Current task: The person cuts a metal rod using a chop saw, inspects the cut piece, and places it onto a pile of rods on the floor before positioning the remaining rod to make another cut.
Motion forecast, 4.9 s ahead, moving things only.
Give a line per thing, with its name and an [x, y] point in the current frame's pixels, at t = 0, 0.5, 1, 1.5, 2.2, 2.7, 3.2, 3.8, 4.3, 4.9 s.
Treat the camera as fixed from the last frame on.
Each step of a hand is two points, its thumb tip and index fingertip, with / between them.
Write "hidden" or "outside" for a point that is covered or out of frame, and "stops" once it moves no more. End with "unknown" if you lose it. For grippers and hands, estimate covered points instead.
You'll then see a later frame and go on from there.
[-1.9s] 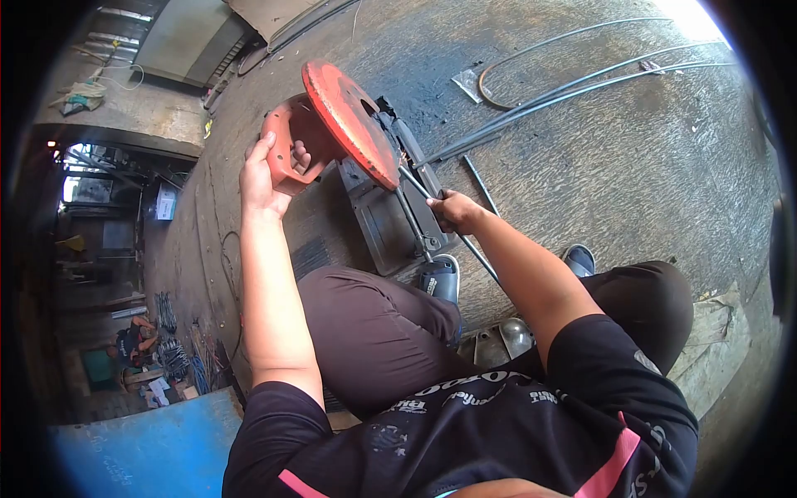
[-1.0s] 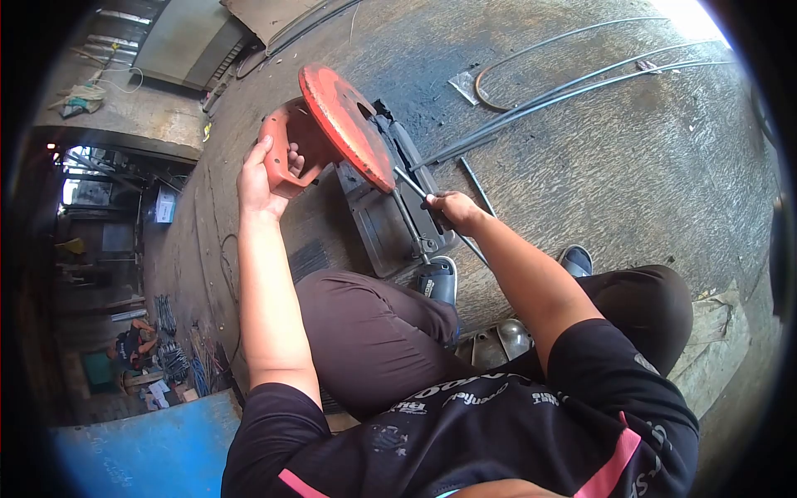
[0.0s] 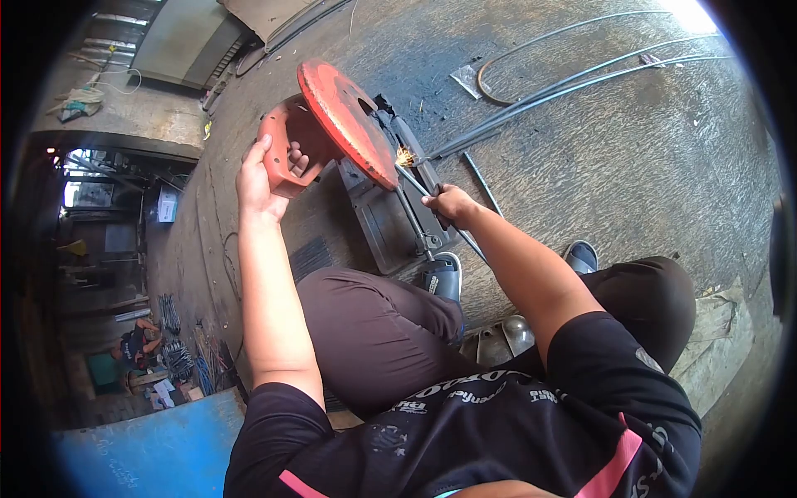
short steel rod: [453, 225] [456, 218] [454, 218] [456, 222] [458, 216] [453, 226] [454, 231] [457, 226] [456, 226] [497, 168]
right hand: [420, 199]/[430, 203] [430, 187]/[430, 196] [427, 189]/[427, 206] [424, 193]/[428, 203] [430, 186]/[430, 202] [424, 191]/[424, 207] [417, 193]/[427, 200] [422, 191]/[425, 202] [417, 195]/[426, 199] [445, 156]/[452, 153]

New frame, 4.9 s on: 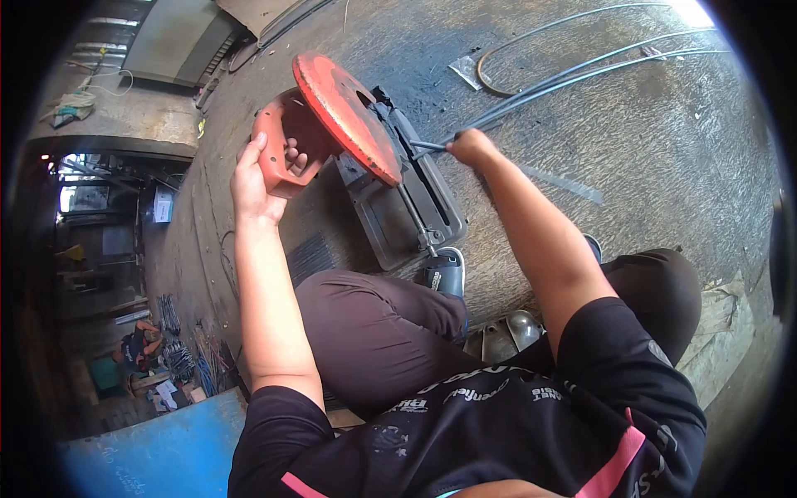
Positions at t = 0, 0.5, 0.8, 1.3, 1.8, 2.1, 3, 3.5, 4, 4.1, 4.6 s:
short steel rod: [501, 162] [486, 113] [478, 116] [478, 114] [478, 112] [478, 112] [484, 107] [477, 115] stops
right hand: [447, 150]/[454, 146] [437, 129]/[437, 129] [430, 135]/[431, 135] [430, 135]/[431, 134] [432, 133]/[432, 133] [432, 134]/[432, 134] [436, 123]/[441, 123] [429, 134]/[433, 134] stops

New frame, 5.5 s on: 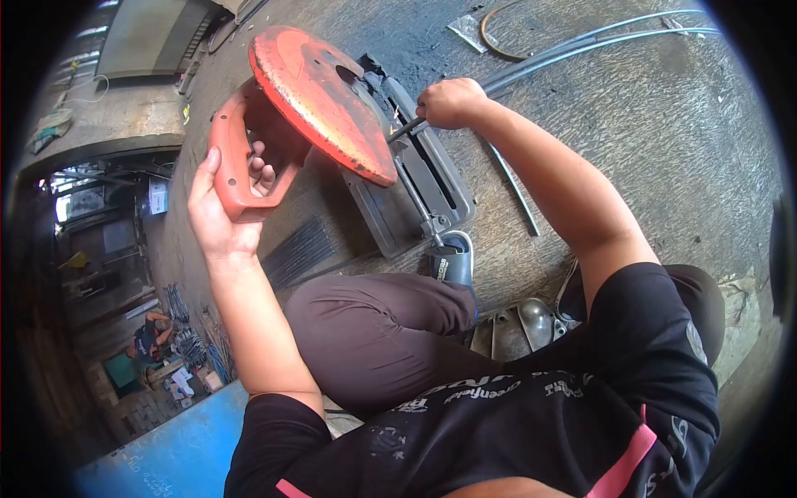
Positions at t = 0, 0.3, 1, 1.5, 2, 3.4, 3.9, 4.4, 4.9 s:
short steel rod: [486, 85] [486, 84] [487, 83] [493, 84] [434, 125] [250, 372] [249, 378] hidden [192, 230]
red chop saw head: [306, 112] [306, 112] [308, 112] [310, 111] [315, 102] [320, 91] stops
right hand: [423, 113]/[431, 112] [423, 113]/[431, 112] [423, 113]/[433, 111] [433, 113]/[441, 109] [401, 33]/[397, 75] [374, 340]/[366, 329] [379, 349]/[371, 336] unknown

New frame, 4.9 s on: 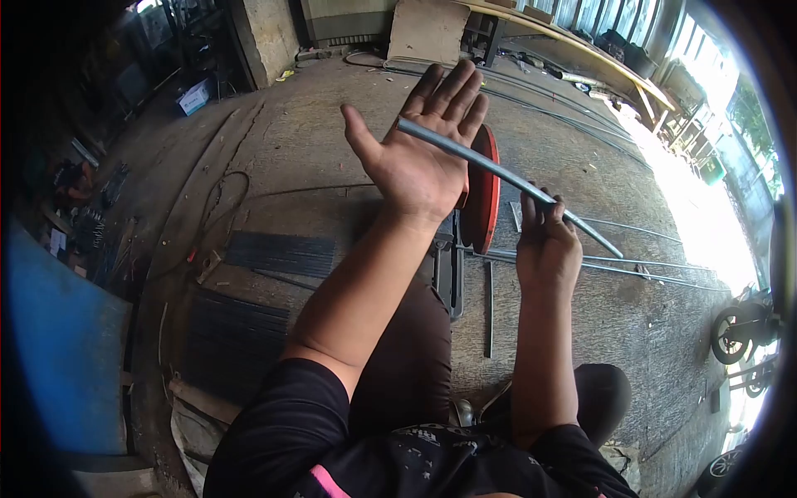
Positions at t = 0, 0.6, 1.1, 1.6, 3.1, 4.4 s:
short steel rod: [521, 184] [549, 179] [386, 146] [235, 212] [281, 237] [286, 236]
left hand: [335, 111]/[444, 68] [354, 110]/[434, 88] [292, 149]/[320, 145] [200, 205]/[209, 208] [264, 229]/[251, 228] [265, 231]/[254, 231]
right hand: [558, 204]/[554, 196] [588, 211]/[581, 204] [407, 150]/[393, 147] [282, 218]/[283, 208] [311, 234]/[310, 232] [302, 244]/[304, 241]

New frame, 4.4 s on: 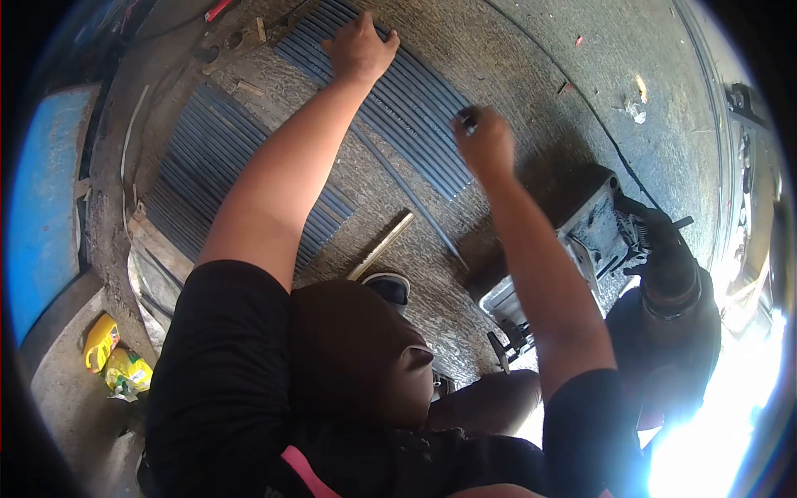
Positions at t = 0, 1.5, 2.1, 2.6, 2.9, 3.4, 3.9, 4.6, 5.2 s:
short steel rod: [421, 59] [432, 71] [432, 71] [432, 71] [432, 71] [430, 72] [432, 72] [419, 78] [419, 78]
short steel rod: [401, 184] [401, 184] [401, 184] [401, 184] [401, 184] [401, 184] [401, 184] [387, 165] [393, 181]
left hand: [392, 37]/[368, 21] [395, 54]/[373, 41] [396, 62]/[381, 47] [397, 62]/[380, 47] [396, 62]/[380, 47] [397, 62]/[380, 46] [397, 62]/[380, 46] [374, 144]/[355, 152] [367, 176]/[370, 164]
right hand: [453, 127]/[459, 121] [449, 163]/[454, 164] [462, 155]/[467, 157] [464, 156]/[467, 156] [472, 146]/[477, 149] [482, 140]/[485, 142] [482, 140]/[486, 142] [429, 210]/[419, 228] [457, 228]/[446, 234]

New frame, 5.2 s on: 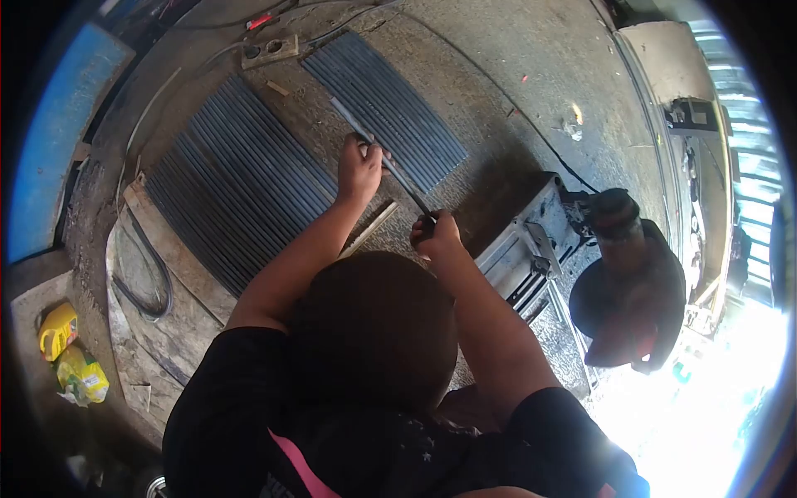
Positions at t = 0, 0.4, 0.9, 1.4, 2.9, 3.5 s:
short steel rod: [387, 163] [491, 168] [590, 287] [587, 272] [512, 219] [506, 215]
left hand: [375, 146]/[376, 141] [431, 91]/[444, 106] [654, 291]/[596, 272] [641, 257]/[613, 239] [489, 170]/[495, 171] [492, 175]/[496, 173]
right hand: [434, 211]/[425, 215] [551, 211]/[538, 208] [598, 308]/[592, 300] [578, 294]/[568, 291] [543, 304]/[537, 299] [554, 291]/[550, 288]

